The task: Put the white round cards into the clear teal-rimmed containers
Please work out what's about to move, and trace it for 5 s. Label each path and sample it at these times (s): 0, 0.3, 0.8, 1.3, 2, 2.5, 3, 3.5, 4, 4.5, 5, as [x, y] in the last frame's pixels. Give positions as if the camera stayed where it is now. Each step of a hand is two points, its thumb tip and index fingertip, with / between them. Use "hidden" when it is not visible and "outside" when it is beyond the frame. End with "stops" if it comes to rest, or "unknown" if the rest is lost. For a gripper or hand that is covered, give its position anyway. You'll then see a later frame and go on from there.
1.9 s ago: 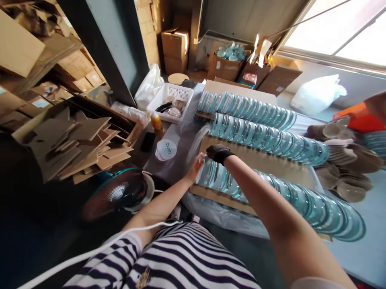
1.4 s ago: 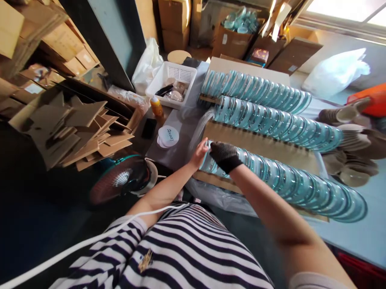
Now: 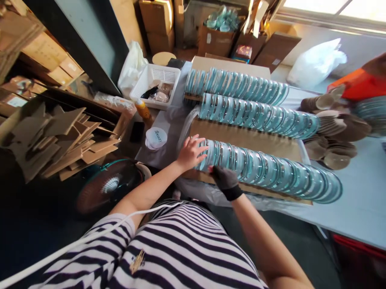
left hand: [207, 154]/[210, 147] [217, 163]/[222, 150] [215, 162]/[221, 149] [228, 170]/[235, 154] [233, 172]/[238, 155] [243, 177]/[247, 157] [243, 176]/[247, 157] [255, 177]/[260, 159] [259, 179]/[263, 161] [271, 177]/[272, 161] [275, 177]/[276, 163]
right hand: [212, 166]/[213, 166] [223, 144]/[221, 143] [218, 180]/[216, 178] [236, 147]/[233, 146] [242, 175]/[240, 172] [248, 152]/[248, 146] [253, 162]/[249, 160] [266, 168]/[263, 167] [265, 162]/[263, 159] [279, 177]/[272, 173] [275, 160]/[274, 157]

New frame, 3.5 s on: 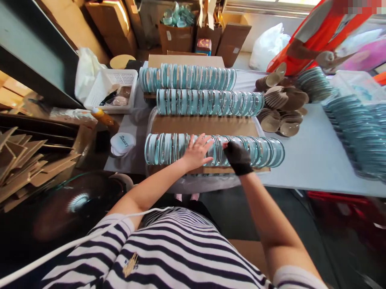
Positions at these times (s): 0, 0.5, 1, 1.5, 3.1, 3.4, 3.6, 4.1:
left hand: [211, 158]/[213, 142] [217, 160]/[217, 143] [224, 156]/[223, 141] [230, 154]/[229, 142] [254, 159]/[255, 142] [257, 160]/[256, 143] [257, 159]/[256, 144] [267, 161]/[269, 143]
right hand: [221, 149]/[221, 148] [219, 143]/[219, 141] [233, 153]/[230, 152] [229, 140]/[229, 137] [258, 148]/[256, 146] unknown

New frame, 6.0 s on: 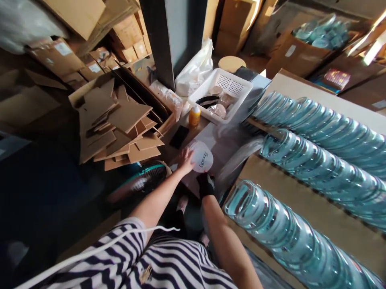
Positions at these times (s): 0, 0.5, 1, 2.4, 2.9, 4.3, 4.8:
stack of white round cards: [201, 157] [202, 158] [202, 162] [265, 255] outside outside outside
left hand: [195, 163]/[193, 151] [195, 162]/[197, 151] [189, 165]/[188, 150] [264, 287]/[258, 267] outside outside outside

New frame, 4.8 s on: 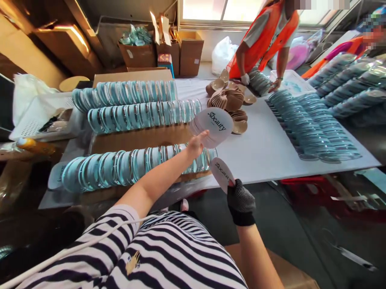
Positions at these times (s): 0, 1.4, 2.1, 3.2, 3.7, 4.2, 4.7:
stack of white round cards: [212, 127] [199, 140] [194, 133] [196, 133] [184, 134] [181, 132] [180, 132]
white round card: hidden [208, 140] [203, 163] hidden hidden hidden hidden
white round card: hidden hidden hidden hidden [216, 146] [192, 164] hidden
left hand: [207, 132]/[206, 126] [206, 146]/[203, 143] [192, 137]/[190, 131] [195, 137]/[192, 130] [184, 139]/[182, 134] [178, 136]/[175, 129] [177, 136]/[173, 129]
right hand: [230, 181]/[232, 182] [218, 148]/[221, 140] [206, 168]/[209, 168] [207, 154]/[208, 150] [219, 161]/[226, 160] [194, 169]/[197, 169] [186, 167]/[186, 168]

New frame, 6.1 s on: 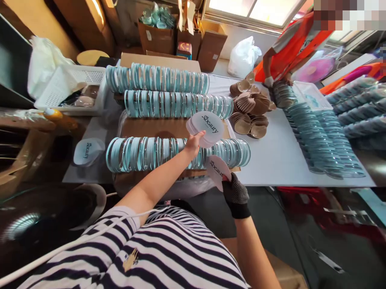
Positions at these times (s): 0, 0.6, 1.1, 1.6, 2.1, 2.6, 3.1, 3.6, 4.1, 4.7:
stack of white round cards: [206, 128] [206, 129] [209, 131] [189, 129] [188, 129] [188, 128] [187, 134] [184, 137] [177, 131] [174, 128]
white round card: hidden hidden hidden [230, 153] [198, 160] hidden hidden hidden hidden hidden
white round card: hidden hidden hidden hidden hidden hidden hidden [194, 137] [213, 152] [187, 171]
left hand: [204, 131]/[201, 125] [205, 132]/[200, 124] [209, 135]/[205, 129] [188, 134]/[186, 129] [187, 131]/[186, 126] [188, 131]/[186, 125] [187, 140]/[185, 137] [185, 143]/[184, 140] [176, 134]/[175, 127] [172, 129]/[171, 123]
right hand: [222, 175]/[223, 174] [208, 163]/[207, 165] [226, 148]/[229, 140] [226, 163]/[230, 165] [200, 168]/[202, 168] unknown

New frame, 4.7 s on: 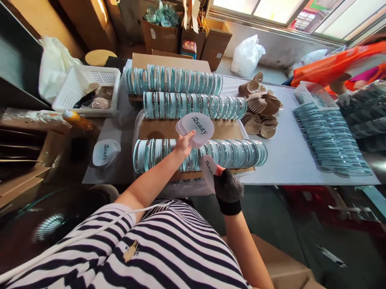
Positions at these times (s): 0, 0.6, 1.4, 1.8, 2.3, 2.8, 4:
stack of white round cards: [195, 129] [197, 129] [197, 130] [197, 133] [202, 138] [182, 125] [180, 126]
white round card: [210, 173] [205, 165] hidden hidden hidden hidden hidden
white round card: hidden hidden hidden hidden [208, 137] [208, 174] hidden
left hand: [195, 130]/[192, 125] [196, 132]/[193, 126] [198, 133]/[194, 127] [199, 135]/[195, 132] [200, 139]/[196, 135] [184, 127]/[180, 122] [179, 128]/[176, 122]
right hand: [216, 169]/[217, 165] [211, 163]/[211, 165] [198, 167]/[197, 168] [193, 168]/[195, 170] [216, 145]/[221, 135] [214, 176]/[218, 172] [189, 163]/[189, 167]

